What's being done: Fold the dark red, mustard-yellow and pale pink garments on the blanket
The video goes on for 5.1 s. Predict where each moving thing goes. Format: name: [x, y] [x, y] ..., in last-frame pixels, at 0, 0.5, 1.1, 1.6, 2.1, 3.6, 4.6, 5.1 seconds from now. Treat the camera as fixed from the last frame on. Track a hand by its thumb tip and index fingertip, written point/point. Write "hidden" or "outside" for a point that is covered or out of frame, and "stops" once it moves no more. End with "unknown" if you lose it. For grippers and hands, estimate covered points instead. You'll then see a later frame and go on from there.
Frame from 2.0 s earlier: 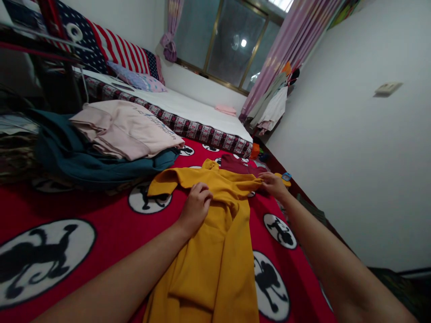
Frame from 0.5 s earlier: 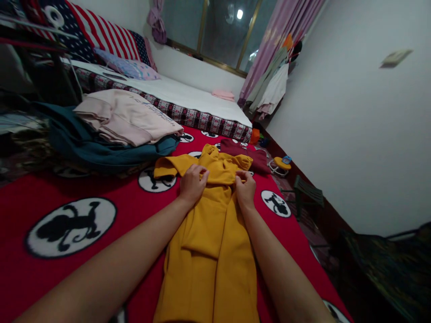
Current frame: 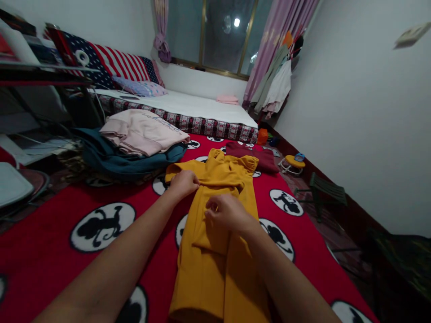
mustard-yellow garment: [221, 229] [220, 228] [221, 231] [219, 225] [220, 219] [216, 221] [215, 218] [215, 216]
left hand: [198, 186]/[199, 185] [205, 190]/[203, 189] [195, 186]/[195, 183] [210, 186]/[207, 185] unknown
right hand: [209, 212]/[207, 210] [199, 226]/[198, 220] [190, 246]/[193, 227] [182, 249]/[180, 249] [189, 258]/[190, 250] [234, 184]/[233, 186] stops

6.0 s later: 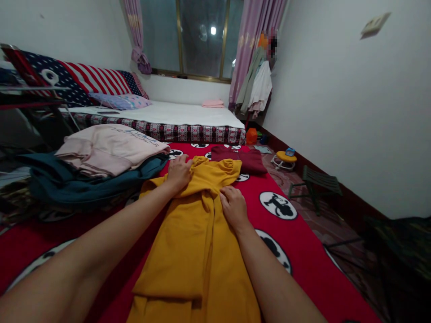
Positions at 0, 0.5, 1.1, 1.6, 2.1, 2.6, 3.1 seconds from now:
mustard-yellow garment: [197, 233] [200, 248] [199, 254] [200, 252] [197, 252] [198, 246] [196, 249]
left hand: [192, 173]/[195, 167] [207, 200]/[210, 188] [209, 220]/[212, 221] [196, 224]/[198, 231] [186, 202]/[193, 199] [157, 189]/[156, 181] [167, 188]/[174, 184]
right hand: [222, 193]/[219, 191] [224, 194]/[221, 191] [224, 249]/[207, 250] [219, 256]/[211, 258] [204, 213]/[202, 212] [205, 208]/[207, 191] [222, 189]/[222, 182]

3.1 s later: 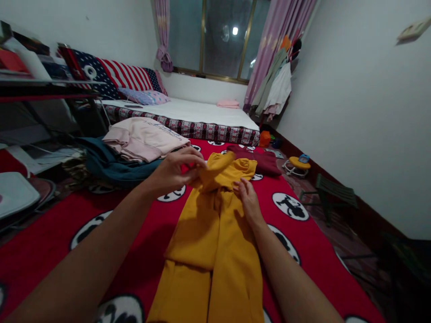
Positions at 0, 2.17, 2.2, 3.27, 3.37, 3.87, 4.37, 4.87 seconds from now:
left hand: [199, 175]/[203, 172] [216, 224]/[220, 227] [217, 217]/[222, 222] [230, 215]/[233, 210] [230, 217]/[232, 194] [230, 222]/[231, 198] [230, 221]/[231, 199] [212, 189]/[214, 195]
right hand: [239, 184]/[238, 178] [238, 217]/[236, 213] [238, 217]/[236, 214] [238, 220]/[239, 223] [235, 224]/[237, 226] [237, 181]/[237, 174] [231, 181]/[233, 173] [215, 185]/[212, 181]

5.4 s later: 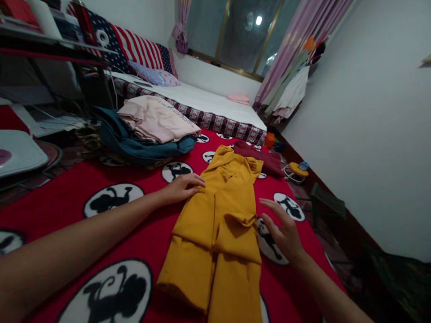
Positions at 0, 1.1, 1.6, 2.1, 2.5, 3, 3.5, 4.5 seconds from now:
mustard-yellow garment: [220, 224] [222, 231] [233, 185] [228, 198] [225, 198] [225, 198] [225, 201] [230, 197]
left hand: [201, 190]/[205, 190] [179, 231]/[195, 234] [217, 179]/[209, 169] [203, 188]/[201, 180] [216, 176]/[211, 171] [208, 167]/[205, 167] [233, 186]/[231, 176] [229, 180]/[228, 173]
right hand: [263, 215]/[259, 203] [253, 264]/[240, 256] [255, 194]/[261, 185] [260, 197]/[260, 190] [250, 187]/[251, 178] [254, 184]/[253, 176] [233, 182]/[235, 174] [256, 190]/[262, 199]

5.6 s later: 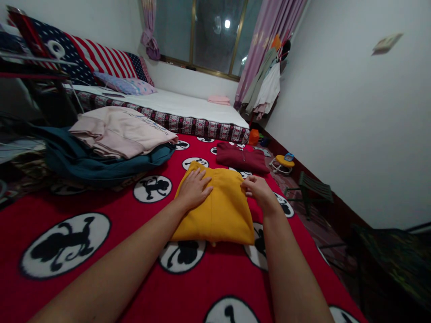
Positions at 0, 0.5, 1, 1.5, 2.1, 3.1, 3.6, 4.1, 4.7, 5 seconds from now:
mustard-yellow garment: [215, 206] [213, 207] [212, 208] [212, 208] [211, 207] [219, 168] [219, 188] stops
left hand: [212, 187]/[211, 180] [212, 187]/[211, 180] [212, 187]/[212, 181] [212, 187]/[212, 181] [194, 179]/[181, 162] [199, 154]/[196, 144] [182, 187]/[190, 191] [218, 195]/[214, 184] [211, 209]/[211, 209] [207, 188]/[205, 177]
right hand: [243, 188]/[245, 188] [225, 184]/[226, 172] [218, 188]/[218, 182] [218, 188]/[217, 183] [237, 185]/[248, 181] [251, 165]/[251, 161] [254, 182]/[252, 179] [240, 181]/[244, 176] [254, 190]/[248, 187] [240, 176]/[239, 172]

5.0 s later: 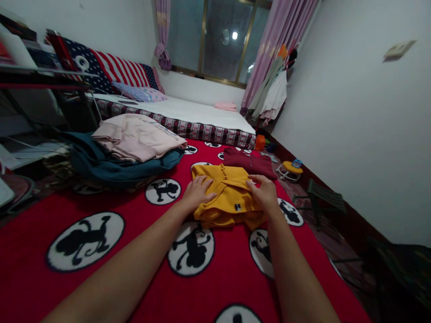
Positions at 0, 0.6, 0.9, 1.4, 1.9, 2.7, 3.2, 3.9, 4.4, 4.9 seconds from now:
mustard-yellow garment: [227, 196] [226, 199] [228, 199] [224, 159] [235, 160] [249, 161] stops
pale pink garment: [138, 137] [138, 137] [138, 137] [138, 137] [138, 137] [138, 137] [138, 137] [144, 137] [150, 138] [196, 217]
left hand: [215, 193]/[213, 181] [215, 194]/[214, 183] [210, 185]/[212, 180] [192, 173]/[193, 169] [200, 177]/[200, 172] [208, 190]/[211, 186] [214, 205]/[214, 195] [147, 145]/[134, 146] [205, 163]/[205, 165] [208, 193]/[207, 174]
right hand: [248, 182]/[247, 178] [226, 181]/[220, 170] [225, 179]/[221, 174] [231, 137]/[230, 131] unknown

